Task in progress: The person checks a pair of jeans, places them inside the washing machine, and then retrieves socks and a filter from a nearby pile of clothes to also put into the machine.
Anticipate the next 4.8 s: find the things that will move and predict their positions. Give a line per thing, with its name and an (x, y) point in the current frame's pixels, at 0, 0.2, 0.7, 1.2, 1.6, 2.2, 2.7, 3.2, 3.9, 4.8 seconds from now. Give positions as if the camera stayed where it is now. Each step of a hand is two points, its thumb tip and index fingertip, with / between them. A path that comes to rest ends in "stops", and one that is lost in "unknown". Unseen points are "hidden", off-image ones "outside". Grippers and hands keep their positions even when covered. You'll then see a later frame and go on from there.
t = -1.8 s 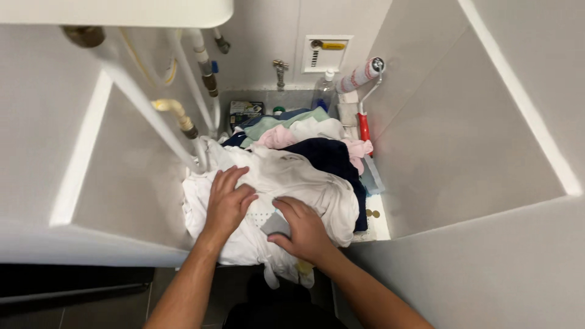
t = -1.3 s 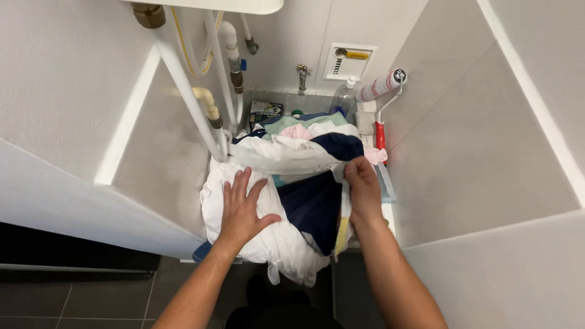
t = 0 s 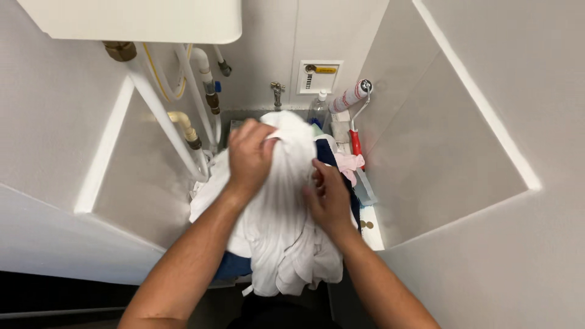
white garment: (285, 196) (306, 213) (357, 211) (419, 176) (409, 194) (371, 222) (357, 218) stops
gray sock with dark toe and heel: hidden hidden hidden (349, 234) (349, 234) (349, 234) (334, 189) (405, 192) (385, 194) (221, 251)
light gray sock: hidden hidden hidden hidden hidden (341, 204) (293, 184) (302, 158) (346, 176) (346, 176)
left hand: (279, 136)/(278, 134) (330, 158)/(337, 149) (290, 201)/(285, 180) (350, 192)/(349, 169) (415, 204)/(405, 142) (335, 210)/(335, 195) (290, 169)/(292, 164) (291, 152)/(281, 146) (353, 205)/(355, 190) (223, 264)/(212, 279)
right hand: (304, 185)/(316, 158) (319, 173)/(325, 163) (439, 167)/(436, 153) (541, 153)/(531, 113) (413, 176)/(406, 149) (381, 205)/(381, 176) (331, 191)/(330, 182) (395, 188)/(392, 183) (379, 200)/(384, 189) (251, 248)/(250, 246)

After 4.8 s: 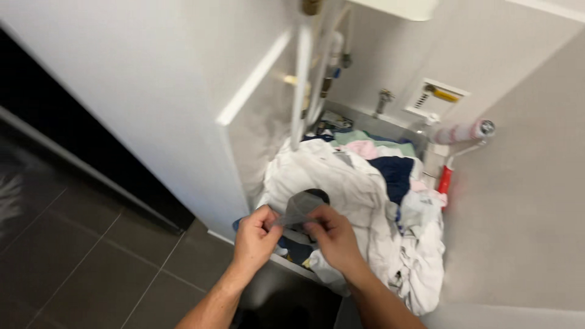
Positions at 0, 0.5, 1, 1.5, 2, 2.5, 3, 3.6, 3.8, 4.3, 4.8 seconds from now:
gray sock with dark toe and heel: (300, 208) (147, 298) outside outside outside outside outside outside outside outside outside
left hand: (279, 227)/(267, 234) (192, 295)/(188, 292) outside outside outside outside outside outside outside outside outside
right hand: (309, 226)/(309, 223) (205, 260)/(202, 251) outside outside outside outside outside outside outside outside outside

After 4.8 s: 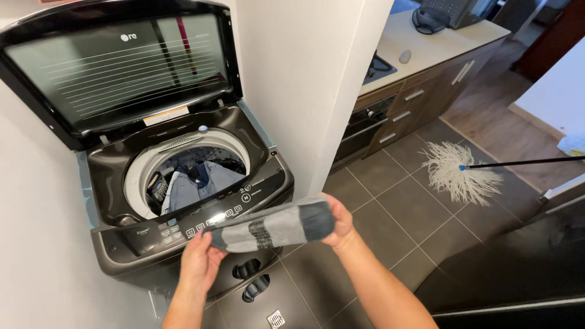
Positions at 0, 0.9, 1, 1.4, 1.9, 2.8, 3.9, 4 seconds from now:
gray sock with dark toe and heel: (270, 228) (290, 256) (289, 258) (268, 238) (262, 235) (242, 179) (207, 171) (206, 173)
left hand: (207, 235)/(216, 235) (249, 234)/(257, 220) (277, 261)/(271, 224) (256, 240)/(253, 227) (239, 222)/(236, 217) (200, 200)/(197, 177) (168, 179)/(175, 170) (166, 176)/(173, 162)
right hand: (337, 210)/(315, 205) (290, 227)/(283, 222) (285, 237)/(278, 214) (276, 232)/(275, 226) (270, 255)/(267, 248) (265, 157)/(255, 139) (230, 143)/(219, 130) (231, 148)/(220, 134)

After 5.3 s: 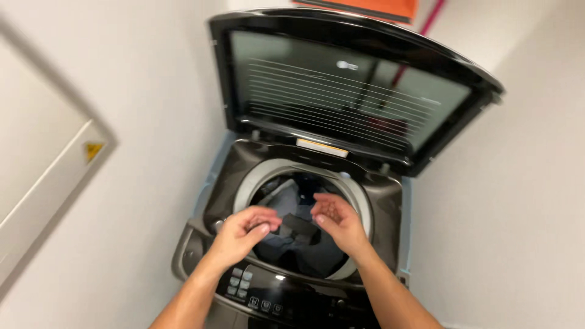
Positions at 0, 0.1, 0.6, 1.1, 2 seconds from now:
left hand: (268, 230)/(276, 214) (243, 261)/(251, 246) outside outside outside
right hand: (315, 221)/(317, 196) (296, 240)/(291, 220) outside outside outside

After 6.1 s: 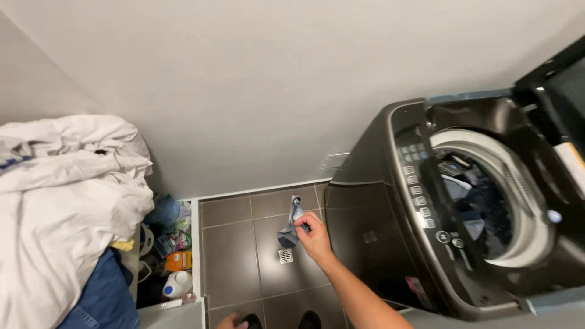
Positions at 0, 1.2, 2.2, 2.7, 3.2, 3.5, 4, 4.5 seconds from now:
blue and gray striped sock: (292, 225) (343, 265) (381, 271) (389, 274) (369, 274) (352, 274) (332, 278) (356, 241)
left hand: (254, 323)/(240, 309) (347, 261)/(335, 251) (346, 270)/(337, 272) (372, 285)/(369, 288) (363, 237)/(362, 244) (339, 258)/(337, 266) (326, 279)/(307, 266) (344, 233)/(338, 224)
right hand: (296, 229)/(295, 226) (351, 248)/(354, 248) (414, 259)/(414, 270) (421, 261)/(416, 241) (401, 295)/(387, 280) (356, 271)/(363, 274) (339, 297)/(335, 287) (389, 248)/(375, 250)

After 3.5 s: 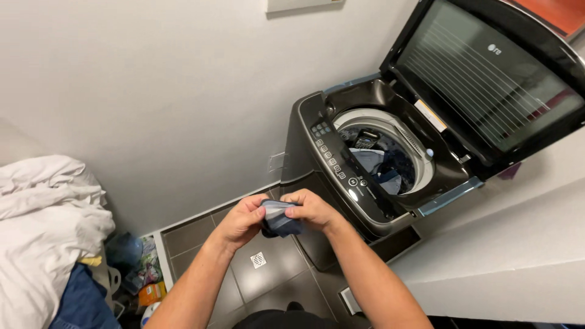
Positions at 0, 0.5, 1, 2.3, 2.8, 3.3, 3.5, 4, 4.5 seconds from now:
blue and gray striped sock: (280, 218) (262, 223) (285, 198) (325, 168) (334, 179) (342, 169) (336, 173) (335, 162) (338, 145)
left hand: (266, 208)/(268, 216) (258, 225)/(243, 221) (278, 197)/(272, 192) (296, 163)/(302, 152) (337, 149)/(360, 141) (333, 148)/(334, 157) (328, 155)/(323, 166) (321, 141)/(319, 141) (321, 123)/(325, 132)
right hand: (282, 215)/(289, 217) (267, 233)/(266, 230) (305, 193)/(299, 200) (310, 189)/(331, 198) (345, 174)/(337, 179) (349, 187)/(353, 183) (344, 191)/(356, 179) (362, 199)/(371, 190) (366, 169)/(362, 168)

